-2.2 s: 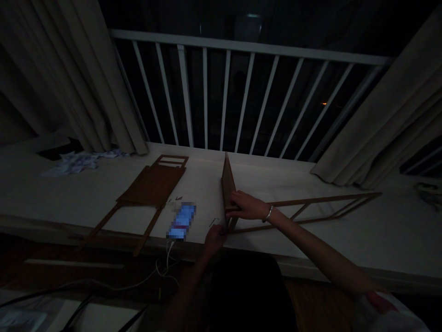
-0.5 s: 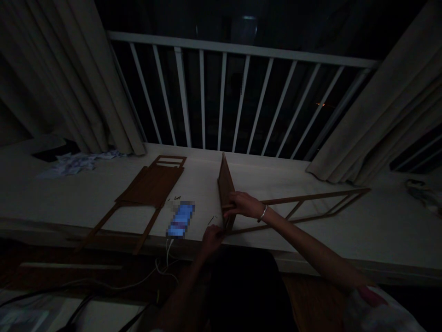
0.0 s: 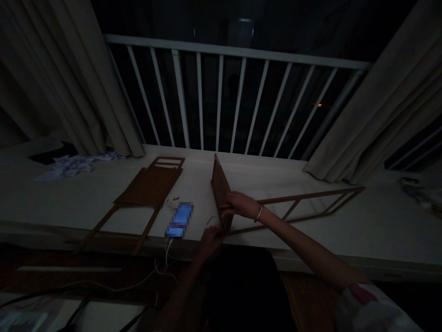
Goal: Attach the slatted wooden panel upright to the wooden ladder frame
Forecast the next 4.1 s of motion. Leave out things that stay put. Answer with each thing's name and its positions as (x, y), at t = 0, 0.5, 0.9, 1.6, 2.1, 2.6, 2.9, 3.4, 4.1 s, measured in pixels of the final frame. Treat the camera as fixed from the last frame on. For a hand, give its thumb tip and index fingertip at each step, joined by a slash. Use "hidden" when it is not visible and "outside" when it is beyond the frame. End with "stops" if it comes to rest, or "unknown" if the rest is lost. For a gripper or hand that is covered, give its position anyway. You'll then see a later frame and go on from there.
wooden ladder frame: (291, 209) (293, 210) (297, 214) (304, 221) (303, 220) (303, 219) (303, 223) stops
left hand: (223, 238)/(224, 234) (223, 238)/(224, 235) (223, 239)/(224, 236) (216, 231)/(220, 230) (236, 185)/(239, 185) (235, 187)/(233, 195) (231, 187)/(229, 195) stops
right hand: (223, 219)/(229, 208) (224, 219)/(229, 207) (225, 222)/(230, 209) (224, 227)/(230, 214) (224, 227)/(228, 212) (225, 230)/(227, 216) (229, 234)/(226, 220) (233, 233)/(228, 229) (241, 233)/(233, 225)

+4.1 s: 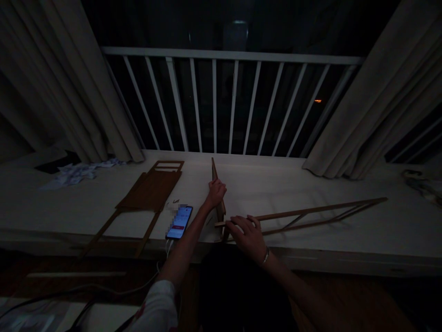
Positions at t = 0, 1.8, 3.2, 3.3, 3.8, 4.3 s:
wooden ladder frame: (296, 219) hidden hidden (301, 227) (294, 219) (292, 218)

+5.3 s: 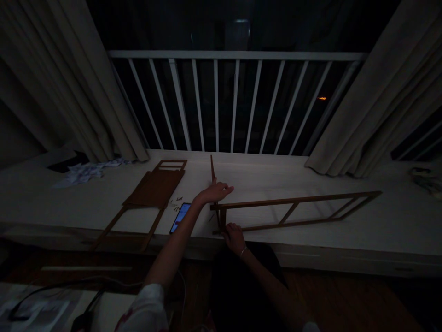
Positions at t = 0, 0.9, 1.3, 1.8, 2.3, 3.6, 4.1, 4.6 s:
left hand: (232, 190)/(230, 194) (233, 196)/(231, 197) (235, 195)/(232, 196) (240, 198)/(232, 200) stops

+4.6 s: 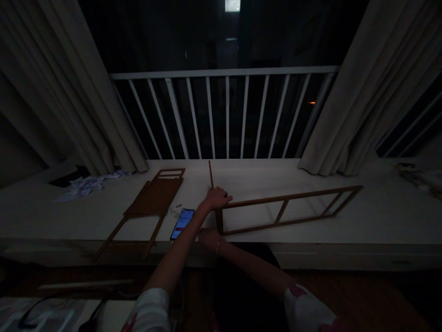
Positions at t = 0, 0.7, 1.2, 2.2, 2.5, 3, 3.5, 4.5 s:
right hand: (201, 240)/(199, 234) (220, 247)/(220, 248) unknown

